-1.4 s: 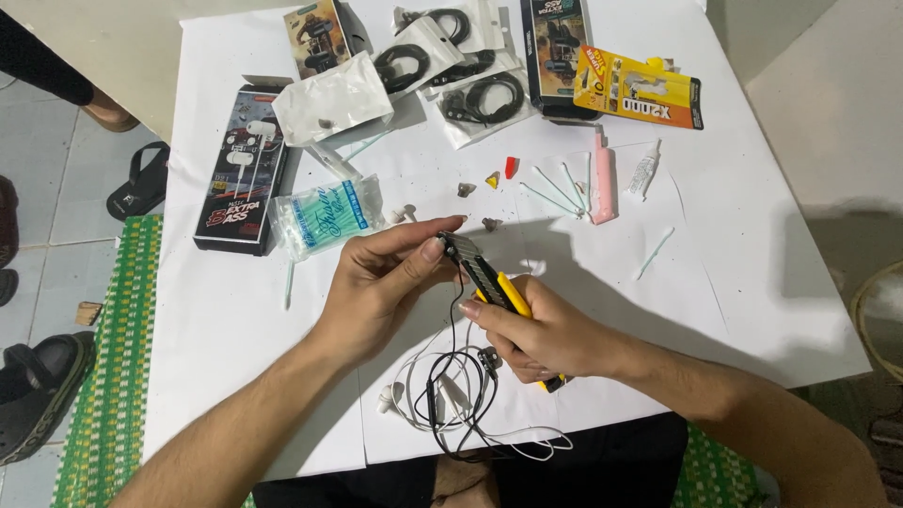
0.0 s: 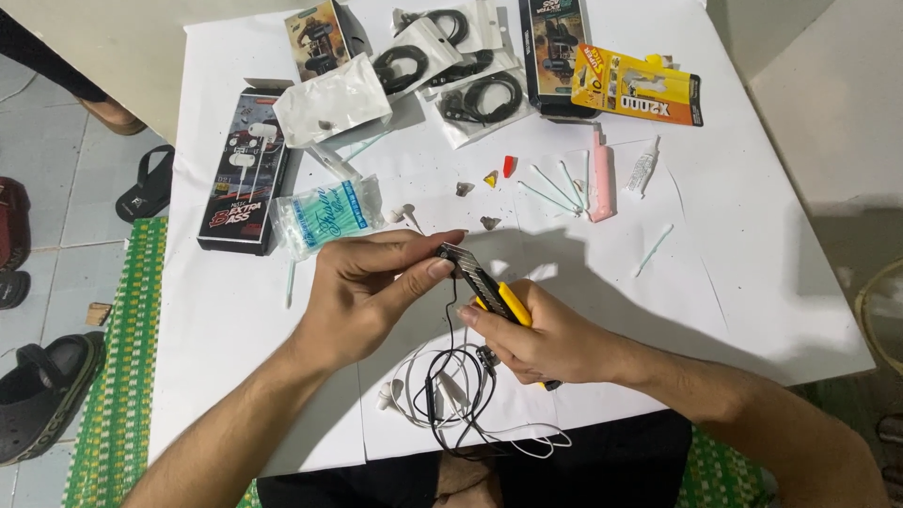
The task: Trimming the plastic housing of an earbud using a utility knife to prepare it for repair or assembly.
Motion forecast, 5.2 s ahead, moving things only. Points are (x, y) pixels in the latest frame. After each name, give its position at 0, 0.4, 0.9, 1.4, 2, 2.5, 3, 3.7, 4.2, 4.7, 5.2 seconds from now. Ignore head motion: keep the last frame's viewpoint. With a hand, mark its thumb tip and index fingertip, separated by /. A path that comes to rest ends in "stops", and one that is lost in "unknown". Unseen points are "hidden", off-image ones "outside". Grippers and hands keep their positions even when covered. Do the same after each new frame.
left hand: (453, 267)/(462, 237) (448, 267)/(462, 238) (445, 250)/(455, 221) (458, 260)/(468, 231) (453, 263)/(464, 238) (453, 264)/(460, 210) (449, 255)/(457, 243) (446, 257)/(453, 222) (444, 247)/(450, 212) (440, 241)/(445, 223) (454, 251)/(449, 244)

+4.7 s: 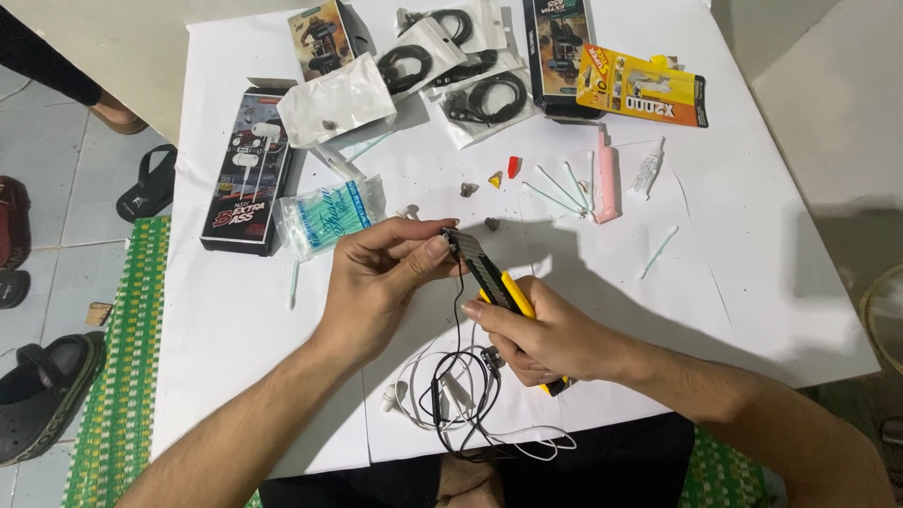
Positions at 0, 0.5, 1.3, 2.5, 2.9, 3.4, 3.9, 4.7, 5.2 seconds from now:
yellow and black utility knife: (506, 296) (508, 301) (506, 296) (505, 300) (505, 295) (504, 300) (505, 298) (506, 301) (523, 280)
left hand: (446, 242)/(450, 224) (460, 252)/(454, 245) (458, 253)/(459, 237) (464, 256)/(466, 245) (447, 240)/(449, 233) (458, 247)/(458, 249) (466, 253)/(462, 252) (456, 264)/(456, 255) (452, 241)/(464, 229)
right hand: (463, 304)/(527, 363) (464, 308)/(516, 356) (461, 300)/(526, 361) (466, 310)/(518, 357) (463, 299)/(527, 355) (464, 302)/(521, 354) (465, 306)/(516, 350) (462, 306)/(523, 357) (477, 273)/(528, 341)

